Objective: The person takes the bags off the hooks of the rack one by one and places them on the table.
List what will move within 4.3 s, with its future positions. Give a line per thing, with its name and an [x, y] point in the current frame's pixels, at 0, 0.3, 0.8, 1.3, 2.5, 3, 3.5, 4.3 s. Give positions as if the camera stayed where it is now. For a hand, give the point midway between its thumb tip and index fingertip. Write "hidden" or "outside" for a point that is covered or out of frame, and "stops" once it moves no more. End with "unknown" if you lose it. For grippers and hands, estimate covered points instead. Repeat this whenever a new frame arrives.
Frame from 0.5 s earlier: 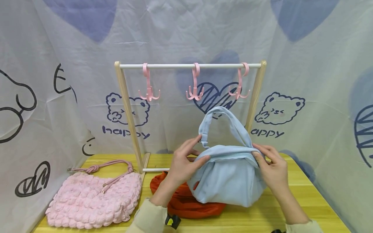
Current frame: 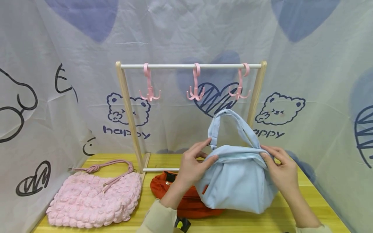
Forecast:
light blue fabric handbag: [239, 177] [245, 179] [256, 186] [265, 191] [287, 197] [290, 198] [289, 198] [286, 199]
left hand: [212, 146] [218, 148] [228, 154] [237, 157] [255, 164] [256, 166] [252, 166] [248, 171]
right hand: [256, 149] [262, 150] [270, 155] [280, 159] [295, 164] [295, 166] [291, 166] [289, 169]

